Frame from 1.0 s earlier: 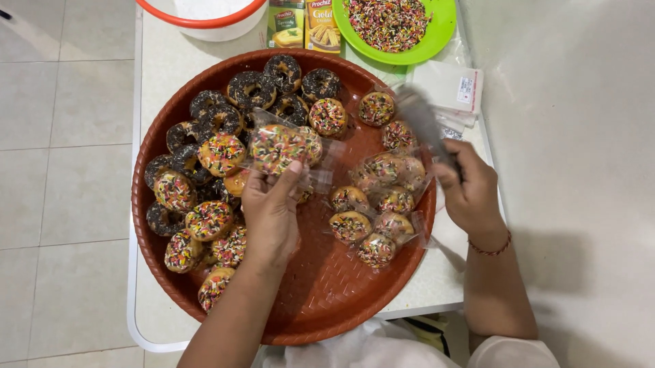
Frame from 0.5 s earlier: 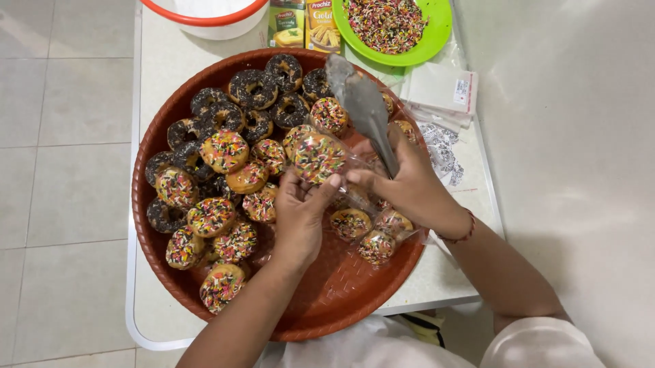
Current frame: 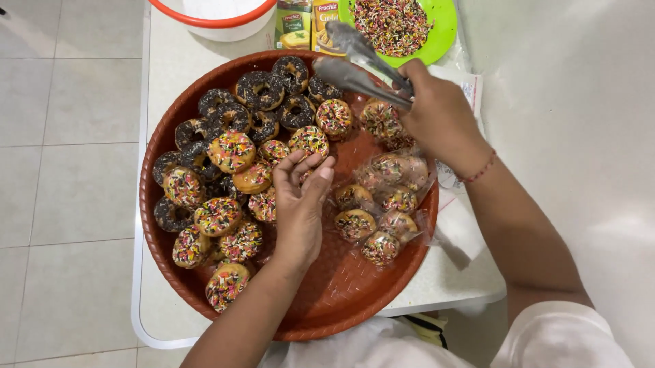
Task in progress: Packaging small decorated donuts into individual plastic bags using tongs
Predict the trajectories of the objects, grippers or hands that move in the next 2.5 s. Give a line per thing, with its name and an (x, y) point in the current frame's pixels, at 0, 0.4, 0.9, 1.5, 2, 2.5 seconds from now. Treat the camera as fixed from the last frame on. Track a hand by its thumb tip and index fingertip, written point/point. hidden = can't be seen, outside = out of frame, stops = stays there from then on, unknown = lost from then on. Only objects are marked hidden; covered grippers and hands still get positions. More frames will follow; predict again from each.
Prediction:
metal tongs: (366, 72) (359, 102) (391, 217) (339, 268) stops
sprinkled donut in clear plastic bag: (381, 118) (377, 135) (374, 139) (374, 139) (371, 140) (379, 136)
left hand: (322, 173)/(302, 154) (309, 173)/(296, 156) (282, 193)/(257, 179) (294, 196)/(266, 182) stops
right hand: (401, 110)/(400, 87) (388, 132)/(391, 104) (408, 254)/(417, 207) (381, 244)/(391, 228) (384, 157)/(387, 146) (439, 129)/(445, 118)

